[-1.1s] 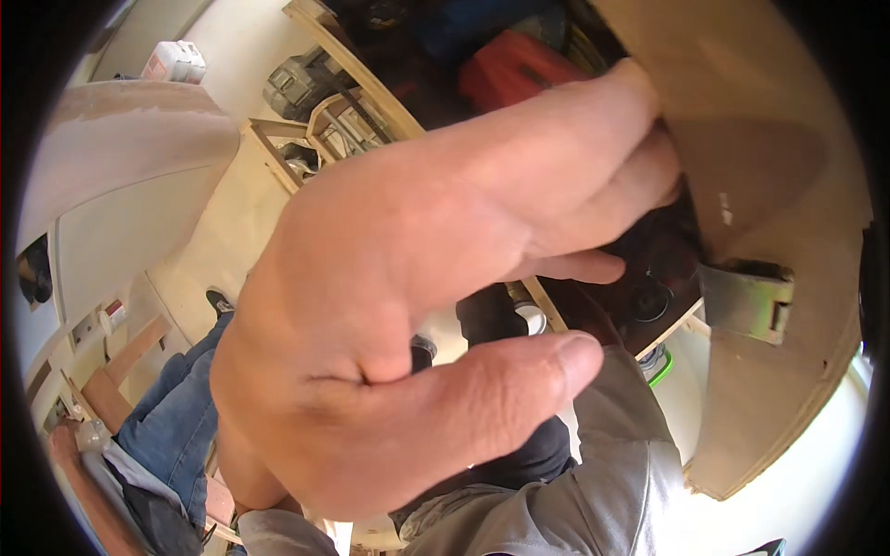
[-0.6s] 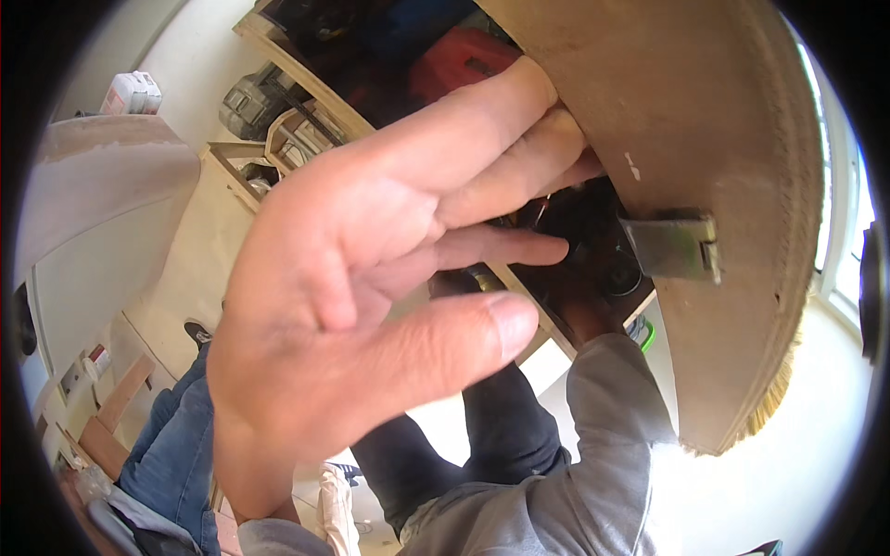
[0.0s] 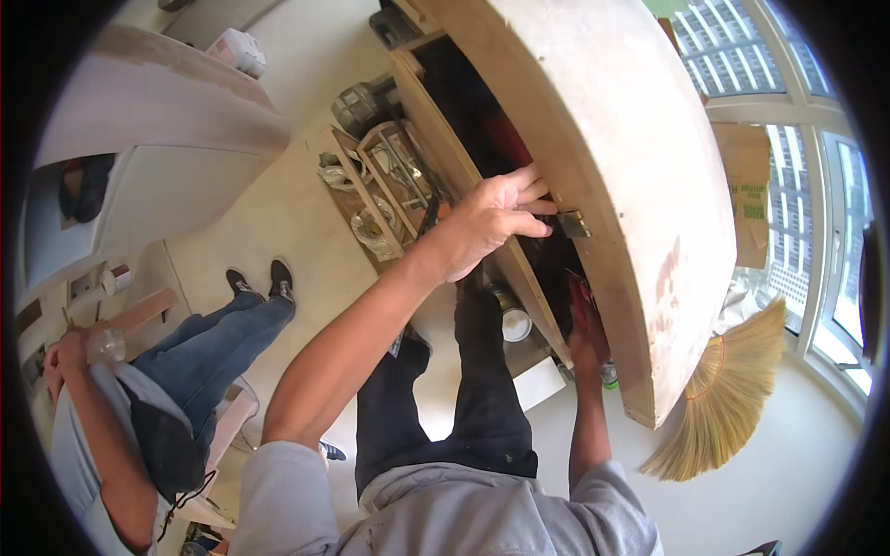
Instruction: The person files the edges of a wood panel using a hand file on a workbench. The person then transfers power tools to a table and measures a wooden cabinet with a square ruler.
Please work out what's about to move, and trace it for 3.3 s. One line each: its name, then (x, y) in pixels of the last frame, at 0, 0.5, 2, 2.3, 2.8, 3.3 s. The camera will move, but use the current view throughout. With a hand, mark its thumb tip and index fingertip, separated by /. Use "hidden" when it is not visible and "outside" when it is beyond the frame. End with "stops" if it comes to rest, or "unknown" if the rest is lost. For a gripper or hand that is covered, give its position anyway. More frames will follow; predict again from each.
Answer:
wooden chest lid: (633, 195) (588, 170) hidden hidden hidden hidden
small red hacksaw: (580, 295) (489, 419) outside outside outside (213, 552)
left hand: (546, 227)/(569, 167) (494, 216)/(505, 196) (374, 547)/(337, 526) outside/(338, 538) (352, 544)/(348, 537) outside
right hand: (572, 311)/(580, 293) (491, 444)/(496, 432) outside outside outside (203, 550)/(206, 548)

